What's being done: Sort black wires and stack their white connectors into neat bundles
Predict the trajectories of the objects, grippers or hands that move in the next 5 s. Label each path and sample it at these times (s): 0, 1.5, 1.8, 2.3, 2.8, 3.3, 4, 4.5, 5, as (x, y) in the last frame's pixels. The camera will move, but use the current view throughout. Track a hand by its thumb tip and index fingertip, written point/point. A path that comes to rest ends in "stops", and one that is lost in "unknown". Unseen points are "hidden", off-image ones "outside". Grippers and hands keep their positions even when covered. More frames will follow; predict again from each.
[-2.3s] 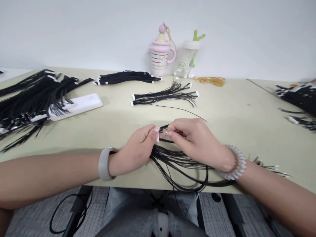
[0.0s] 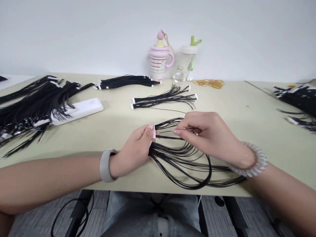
looped black wire bundle with white connectors: (177, 151) (177, 161) (177, 161) (178, 147) (179, 152) (181, 154) (179, 151) (179, 155) (177, 157)
left hand: (155, 127)/(155, 141) (160, 132)/(156, 148) (161, 133)/(155, 147) (153, 123)/(154, 136) (158, 127)/(159, 141) (159, 129)/(159, 143) (158, 127)/(158, 142) (158, 127)/(159, 143) (158, 127)/(157, 144)
right hand: (179, 133)/(181, 138) (172, 139)/(176, 144) (170, 141)/(177, 145) (185, 134)/(203, 127) (164, 148)/(164, 156) (166, 152)/(167, 160) (189, 130)/(191, 136) (224, 90)/(226, 69) (174, 131)/(178, 138)

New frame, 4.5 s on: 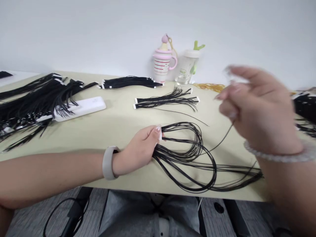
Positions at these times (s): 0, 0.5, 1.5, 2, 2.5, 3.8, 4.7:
looped black wire bundle with white connectors: (182, 155) (180, 157) (179, 159) (178, 144) (179, 145) (180, 149) (180, 149)
left hand: (161, 126)/(161, 142) (161, 127)/(159, 143) (164, 130)/(160, 147) (155, 122)/(157, 136) stops
right hand: (229, 91)/(230, 70) (177, 131)/(180, 138) (173, 136)/(175, 142) (188, 147)/(218, 145) (187, 148)/(209, 153) (180, 147)/(188, 155) (176, 152)/(172, 158)

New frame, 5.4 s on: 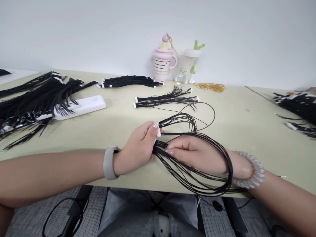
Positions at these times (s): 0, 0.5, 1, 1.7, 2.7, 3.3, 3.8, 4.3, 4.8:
looped black wire bundle with white connectors: (183, 151) (183, 152) (182, 145) (180, 156) (181, 158) (180, 148) (179, 147) (181, 148) (184, 152)
left hand: (160, 124)/(159, 139) (161, 124)/(160, 139) (154, 119)/(157, 135) (159, 125)/(157, 139) (163, 126)/(157, 142) (157, 122)/(157, 136) (156, 120)/(156, 135) (159, 122)/(157, 138) (161, 124)/(159, 139)
right hand: (169, 152)/(176, 163) (167, 148)/(174, 161) (271, 76)/(272, 51) (182, 130)/(181, 134) (177, 134)/(177, 138) (186, 136)/(187, 122) (180, 151)/(197, 159) (170, 146)/(179, 158) (171, 145)/(177, 157)

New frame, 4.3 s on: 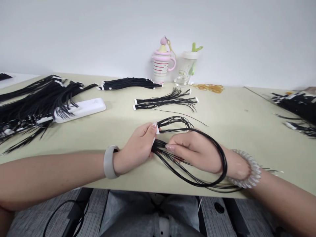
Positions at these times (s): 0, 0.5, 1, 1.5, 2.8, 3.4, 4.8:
looped black wire bundle with white connectors: (180, 149) (183, 153) (182, 151) (183, 153) (181, 156) (181, 156) (180, 149)
right hand: (169, 147)/(179, 159) (170, 146)/(176, 158) (169, 147)/(176, 161) (231, 85)/(228, 73) (179, 134)/(180, 139) (180, 133)/(182, 137) (190, 156)/(213, 159)

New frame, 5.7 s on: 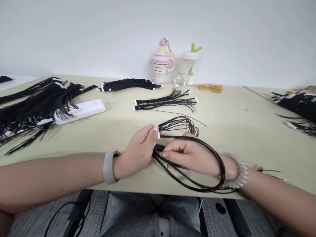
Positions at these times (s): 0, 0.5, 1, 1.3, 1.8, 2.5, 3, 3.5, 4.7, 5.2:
looped black wire bundle with white connectors: (182, 151) (180, 150) (182, 155) (181, 157) (180, 156) (178, 159) (179, 152) (179, 148) (182, 153) (180, 155)
right hand: (163, 153)/(175, 164) (186, 146)/(192, 154) (215, 99)/(217, 75) (180, 134)/(182, 138) (182, 133)/(184, 138) (175, 137)/(176, 140) (181, 138)/(197, 129) (166, 148)/(171, 159) (202, 107)/(197, 102) (176, 130)/(178, 134)

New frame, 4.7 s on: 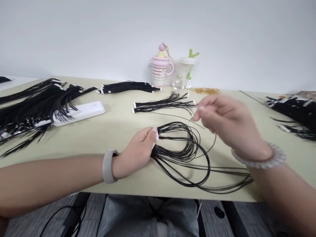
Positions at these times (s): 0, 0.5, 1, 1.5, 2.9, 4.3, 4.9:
looped black wire bundle with white connectors: (180, 155) (178, 157) (178, 157) (177, 159) (178, 148) (179, 149) (181, 150)
right hand: (199, 110)/(194, 106) (175, 132)/(176, 137) (176, 132)/(177, 137) (171, 137)/(172, 142) (162, 148)/(172, 165) (170, 152)/(172, 159) (222, 97)/(221, 92)

